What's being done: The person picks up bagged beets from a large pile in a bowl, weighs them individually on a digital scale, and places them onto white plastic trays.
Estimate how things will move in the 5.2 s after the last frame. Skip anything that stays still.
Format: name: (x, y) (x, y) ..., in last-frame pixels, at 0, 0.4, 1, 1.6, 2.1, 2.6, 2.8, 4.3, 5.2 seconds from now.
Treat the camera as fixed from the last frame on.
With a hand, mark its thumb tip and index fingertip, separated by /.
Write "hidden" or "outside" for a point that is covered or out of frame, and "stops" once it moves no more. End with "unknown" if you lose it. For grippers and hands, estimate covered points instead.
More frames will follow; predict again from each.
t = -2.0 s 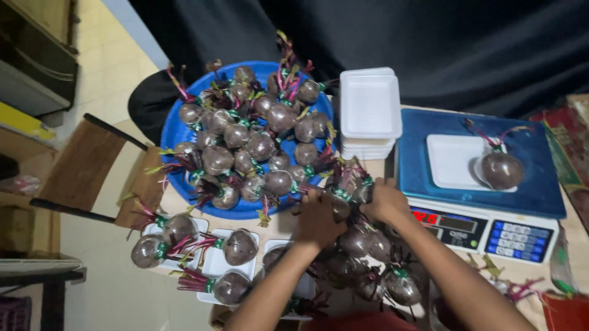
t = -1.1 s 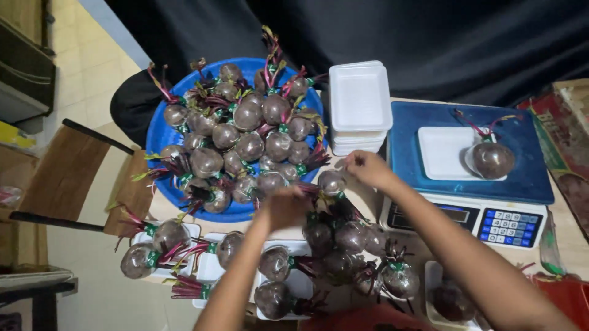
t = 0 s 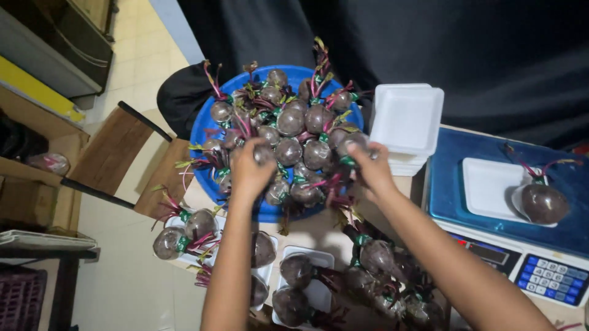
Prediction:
wrapped beet with green tape: (352, 147) (304, 132) stops
wrapped beet with dark stalks: (262, 154) (253, 130) (241, 138) stops
large wrapped beet: (375, 256) (375, 256) (375, 256) (375, 251) (281, 225) (267, 186) (263, 185) (276, 229) (207, 227)
wrapped beet with green tape: (398, 268) (398, 268) (398, 268) (400, 261) (355, 190) (293, 174) stops
small wrapped beet: (390, 307) (390, 307) (390, 307) (390, 307) (390, 307) (390, 307) (390, 307) (384, 275) (258, 170)
left hand: (272, 163)/(264, 142) (263, 115)/(260, 115) (320, 188)/(330, 173) (380, 268)/(372, 237) (278, 248)/(265, 208) (281, 189)/(257, 178) (279, 190)/(257, 175) (290, 238)/(266, 215) (205, 242)/(191, 217)
right hand: (349, 145)/(368, 146) (327, 132)/(326, 136) (393, 227)/(393, 223) (401, 277)/(391, 238) (347, 211)/(360, 164) (354, 188)/(352, 165) (399, 230)/(398, 210) (364, 306)/(367, 271) (272, 195)/(262, 180)

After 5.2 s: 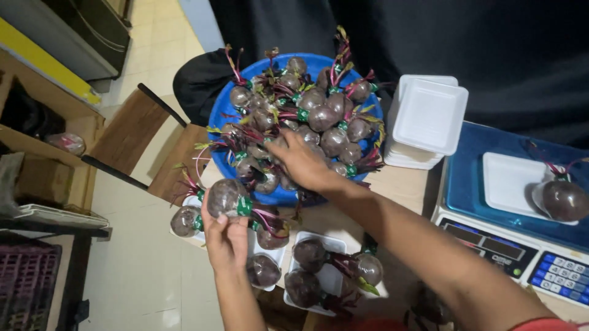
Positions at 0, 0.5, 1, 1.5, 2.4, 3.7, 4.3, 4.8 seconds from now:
wrapped beet with trimmed stalks: (291, 176) (291, 176) (291, 176) (291, 181) (393, 208) (490, 306) (523, 291) (516, 269)
large wrapped beet: (226, 199) (190, 166) (217, 110) (230, 109) (223, 108) stops
wrapped beet with green tape: (367, 268) (367, 268) (367, 268) (367, 268) (367, 268) (285, 120) stops
shiny wrapped beet: (431, 304) (431, 304) (431, 304) (431, 304) (431, 304) (431, 304) (440, 301) (344, 74)
left hand: (223, 215)/(209, 191) (190, 168)/(175, 171) (222, 100)/(204, 111) (234, 114)/(220, 114) (403, 215)/(377, 185) (295, 129)/(280, 108) (435, 318)/(434, 275) (350, 91)/(332, 59)
right hand: (288, 176)/(278, 160) (301, 196)/(303, 196) (298, 207)/(300, 197) (303, 190)/(306, 192) (417, 177)/(391, 177) (498, 287)/(495, 286) (547, 276)/(500, 258) (540, 256)/(500, 242)

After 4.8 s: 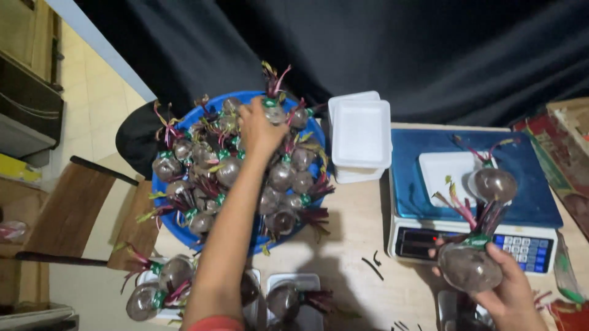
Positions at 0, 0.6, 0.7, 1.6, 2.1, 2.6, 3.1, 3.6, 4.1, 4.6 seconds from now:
wrapped beet with trimmed stalks: (469, 266) (474, 269) (489, 273) outside outside outside outside outside outside outside
green utility knife: (566, 270) (566, 270) (566, 270) (566, 270) (566, 270) (566, 270) (566, 270) (526, 247) (553, 238) outside
left hand: (285, 126)/(261, 100) (339, 170)/(327, 172) (384, 252)/(387, 257) (372, 268)/(370, 252) outside/(432, 321) outside outside outside/(467, 329) outside (387, 330)/(443, 324)
right hand: (488, 244)/(454, 237) (498, 253)/(453, 244) (518, 256)/(475, 240) (583, 326)/(536, 303) outside/(501, 315) outside outside (532, 227)/(537, 236) (557, 223)/(550, 232) outside

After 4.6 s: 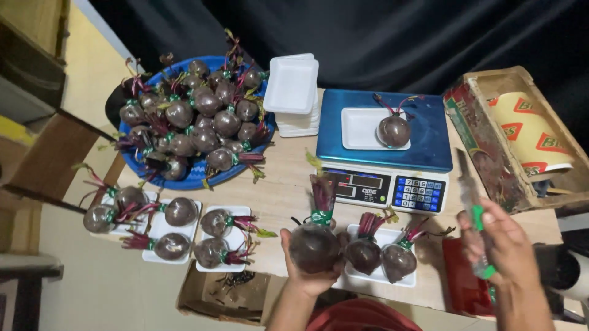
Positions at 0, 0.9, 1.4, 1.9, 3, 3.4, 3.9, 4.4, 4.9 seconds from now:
wrapped beet with trimmed stalks: (314, 247) (266, 228) (275, 235) (271, 243) (268, 244) (269, 244) (261, 239) (265, 245) (263, 244)
green utility knife: (475, 216) (328, 244) (327, 247) (322, 256) (323, 252) (326, 260) (329, 267) (324, 263) (319, 262)
left hand: (284, 232)/(329, 227) (248, 217)/(280, 207) (255, 218)/(276, 202) (251, 226)/(274, 207) (248, 225)/(290, 231) (250, 227)/(290, 232) (238, 223)/(274, 219) (255, 239)/(264, 219) (255, 240)/(263, 218)
right hand: (485, 217)/(469, 199) (317, 229)/(322, 183) (303, 214)/(305, 173) (299, 231)/(295, 186) (296, 235)/(286, 213) (290, 230)/(277, 213) (305, 227)/(305, 221) (303, 234)/(295, 195) (294, 243)/(277, 197)

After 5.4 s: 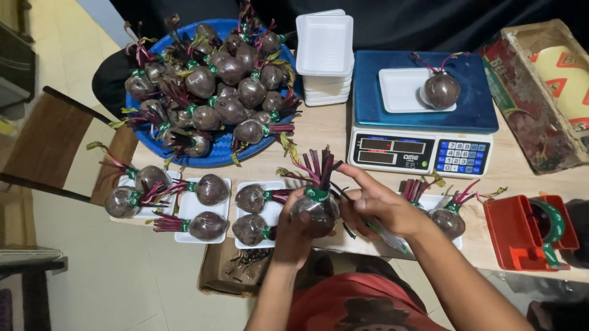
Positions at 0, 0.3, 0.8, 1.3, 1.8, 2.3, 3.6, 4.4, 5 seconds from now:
wrapped beet with trimmed stalks: (314, 214) (312, 214) (310, 213) (309, 214) (308, 212) (301, 216) (319, 225) (317, 216) (313, 218)
green utility knife: (379, 230) (374, 241) (376, 235) (380, 231) (383, 227) (375, 235) hidden (387, 181) (387, 234)
left hand: (304, 212)/(312, 190) (305, 208)/(311, 189) (305, 208)/(307, 187) (303, 206)/(309, 189) (288, 199)/(308, 198) (269, 199)/(318, 196) (302, 200)/(340, 214) (293, 191)/(345, 209) (293, 193)/(330, 198)
right hand: (359, 204)/(335, 171) (349, 218)/(328, 173) (349, 209)/(327, 180) (346, 211)/(326, 185) (363, 180)/(361, 157) (353, 196)/(347, 178) (353, 210)/(330, 185) (364, 165)/(363, 139) (360, 199)/(347, 173)

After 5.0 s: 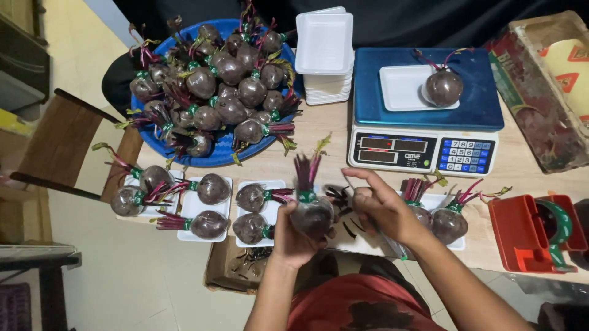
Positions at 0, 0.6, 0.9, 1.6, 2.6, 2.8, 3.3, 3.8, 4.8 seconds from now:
wrapped beet with trimmed stalks: (312, 218) (319, 217) (319, 197) (397, 96) stops
round wrapped beet with forked stalks: (444, 88) (444, 88) (444, 88) (444, 88) (432, 91) (430, 92) (434, 90) stops
green utility knife: (385, 234) (390, 243) (400, 221) (529, 153) (493, 147) (493, 147) (493, 147) (493, 147) hidden
left hand: (292, 192)/(329, 198) (305, 199)/(326, 203) (302, 185)/(310, 181) (419, 108)/(387, 88) (411, 103)/(381, 90) (411, 105)/(382, 89) (351, 104)/(329, 83) (187, 168)/(176, 164) (262, 165)/(258, 156)
right hand: (358, 199)/(346, 173) (348, 209)/(332, 164) (391, 172)/(378, 152) (517, 156)/(541, 135) (422, 108)/(435, 81) (422, 107)/(433, 81) (497, 112)/(522, 91) (538, 166)/(554, 144) (486, 120)/(484, 109)

